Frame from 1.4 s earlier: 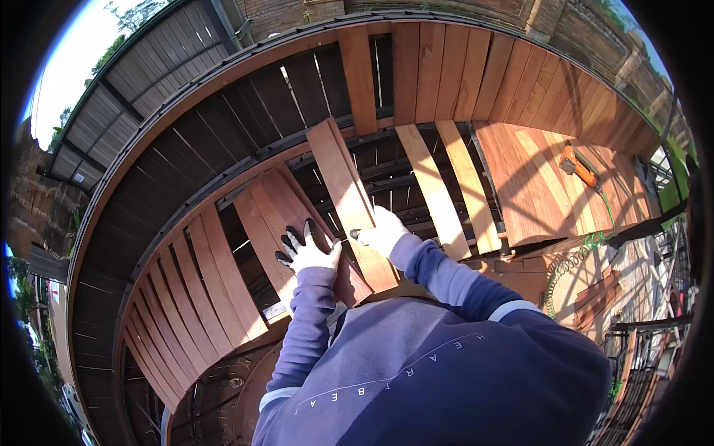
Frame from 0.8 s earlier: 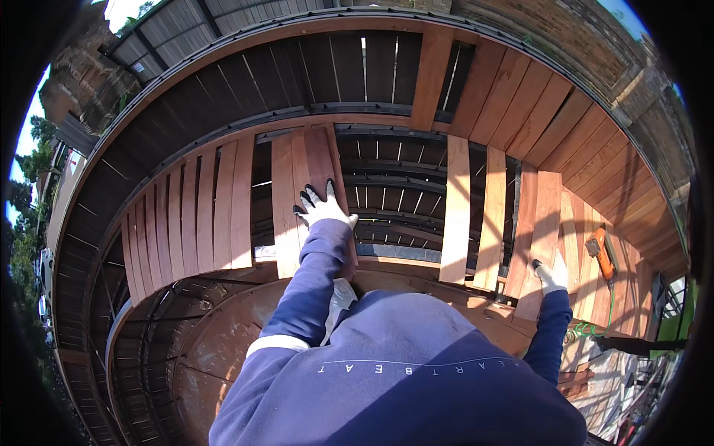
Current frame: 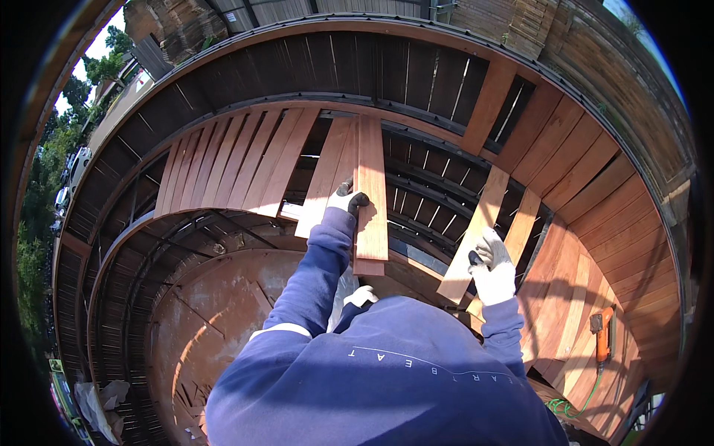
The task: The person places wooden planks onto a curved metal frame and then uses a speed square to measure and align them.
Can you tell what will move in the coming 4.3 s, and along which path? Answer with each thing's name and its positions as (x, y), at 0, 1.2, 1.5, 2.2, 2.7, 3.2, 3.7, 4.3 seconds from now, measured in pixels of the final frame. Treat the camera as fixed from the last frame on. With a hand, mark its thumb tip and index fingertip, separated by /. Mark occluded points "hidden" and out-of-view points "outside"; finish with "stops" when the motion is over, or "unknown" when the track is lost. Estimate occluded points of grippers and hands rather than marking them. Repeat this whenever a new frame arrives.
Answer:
stack of two wooden planks: (370, 193) (235, 182) (233, 182) (224, 186) stops
reddish wooden plank: (346, 167) (356, 182) (356, 182) (349, 180) stops
reddish wooden plank: (288, 163) (288, 163) (288, 163) (300, 171) stops
left hand: (363, 200)/(362, 177) (228, 178)/(220, 177) (228, 178)/(219, 176) (280, 225)/(290, 230) (278, 221)/(283, 223) stops
right hand: (473, 258)/(486, 233) (363, 201)/(365, 207) (356, 199)/(358, 197) (377, 227)/(387, 204) (374, 229)/(381, 207) (369, 227)/(376, 204) stops

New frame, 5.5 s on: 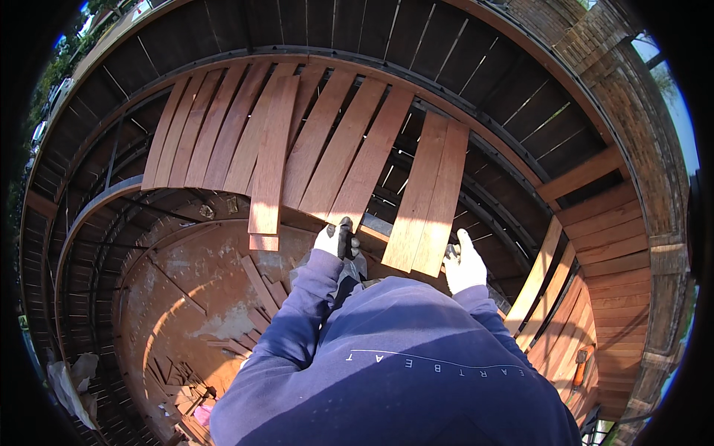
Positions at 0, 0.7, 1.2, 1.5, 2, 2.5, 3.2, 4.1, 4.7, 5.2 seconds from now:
reddish wooden plank: (418, 192) (418, 192) (418, 192) (418, 192) (418, 192) (418, 192) (416, 192) (433, 160) (421, 175) (409, 175)
reddish wooden plank: (444, 198) (444, 198) (444, 198) (444, 198) (444, 198) (444, 198) (442, 199) (470, 196) (475, 208) (472, 209)
left hand: (347, 219)/(351, 231) (347, 218)/(350, 231) (349, 218)/(353, 233) (349, 219)/(353, 231) (349, 220)/(352, 228) (350, 223)/(355, 228) (392, 254)/(390, 261) (392, 265)/(393, 256) (398, 252)/(398, 253) (383, 241)/(381, 244)
right hand: (451, 255)/(462, 234) (451, 256)/(462, 234) (451, 252)/(463, 231) (451, 254)/(462, 233) (451, 255)/(463, 233) (451, 255)/(461, 234) (445, 235)/(451, 224) (461, 238)/(466, 225) (469, 250)/(477, 234) (471, 248)/(476, 233)

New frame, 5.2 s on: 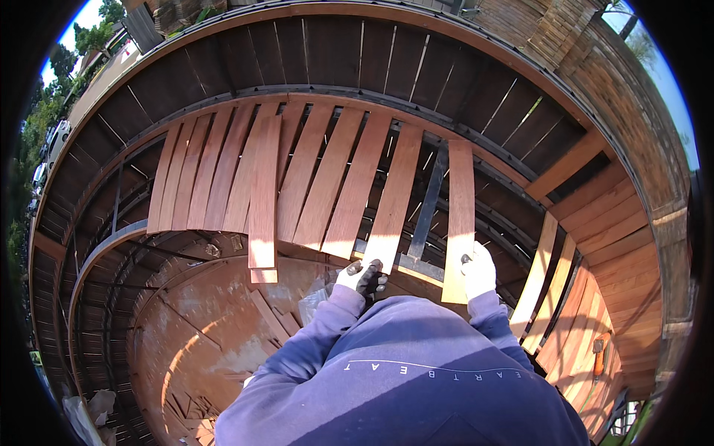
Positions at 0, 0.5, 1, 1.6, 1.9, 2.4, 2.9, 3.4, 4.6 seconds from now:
left hand: (377, 264)/(375, 266) (372, 264)/(365, 265) (370, 264)/(366, 262) (371, 259)/(364, 262) (367, 257)/(361, 265) (367, 257)/(363, 263) (364, 256)/(360, 261) (362, 257)/(361, 262) (366, 254)/(370, 262)

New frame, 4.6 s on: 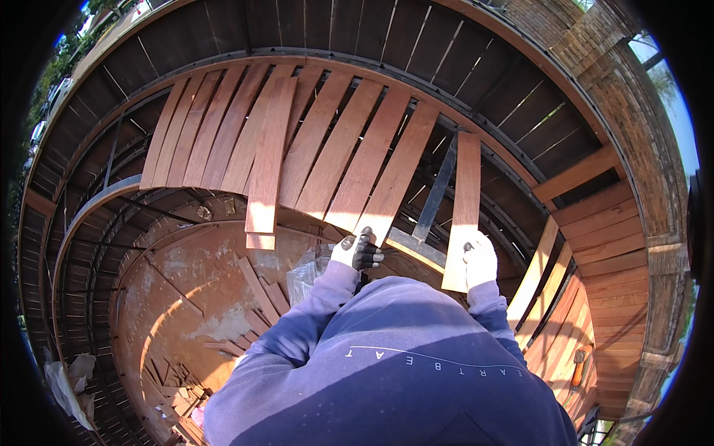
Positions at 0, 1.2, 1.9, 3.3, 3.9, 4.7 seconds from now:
left hand: (367, 230)/(370, 238) (378, 232)/(378, 241) (376, 232)/(378, 241) (360, 228)/(361, 233) (342, 219)/(346, 229) (345, 217)/(347, 225)

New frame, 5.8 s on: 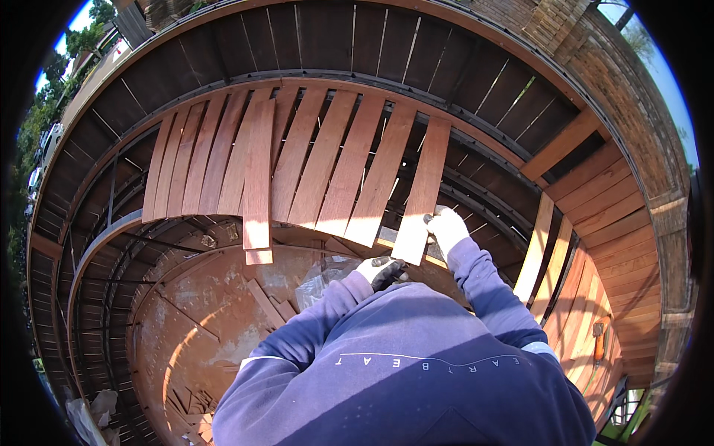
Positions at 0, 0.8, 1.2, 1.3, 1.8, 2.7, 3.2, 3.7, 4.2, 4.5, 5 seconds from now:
reddish wooden plank: (424, 191) (415, 188) (414, 188) (415, 187) (411, 187) (411, 185) (413, 186) (417, 184) (417, 185) (451, 158) (462, 190)
left hand: (400, 263)/(404, 267) (392, 255)/(396, 261) (389, 252)/(395, 257) (389, 251)/(395, 256) (383, 250)/(391, 254) (379, 248)/(385, 256) (386, 255)/(383, 260) (395, 256)/(380, 259) (396, 258)/(384, 262) (405, 267)/(408, 264) (407, 266)/(411, 261)
right hand: (426, 219)/(425, 211) (418, 220)/(426, 205) (416, 220)/(426, 204) (416, 219)/(427, 204) (415, 224)/(429, 203) (412, 228)/(426, 205) (413, 226)/(428, 204) (413, 217)/(420, 202) (412, 218)/(420, 204) (433, 244)/(440, 225) (443, 260)/(442, 243)

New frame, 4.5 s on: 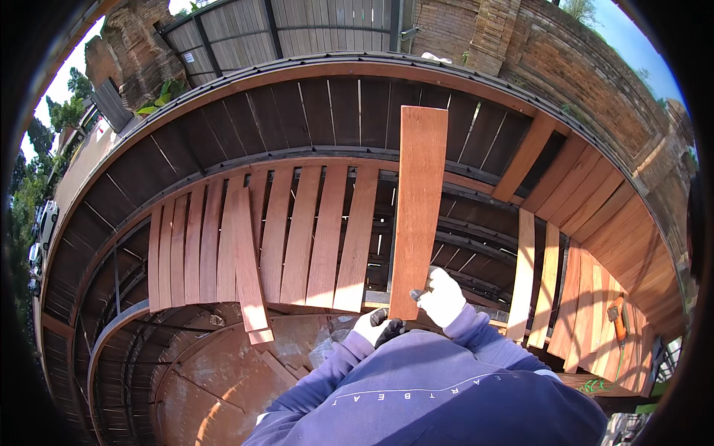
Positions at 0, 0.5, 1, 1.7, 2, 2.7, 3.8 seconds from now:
reddish wooden plank: (417, 210) (434, 238) (409, 238) (389, 242) stops
left hand: (395, 320)/(399, 317) (399, 318)/(402, 313) (386, 327)/(389, 325) (376, 312)/(382, 315) (373, 312)/(381, 316) (373, 310)/(378, 314) (373, 312)/(374, 321)
right hand: (416, 295)/(420, 275) (426, 309)/(422, 293) (406, 293)/(416, 288) (393, 275)/(392, 267) (393, 274)/(401, 263) (393, 292)/(403, 263) (392, 315)/(404, 266)

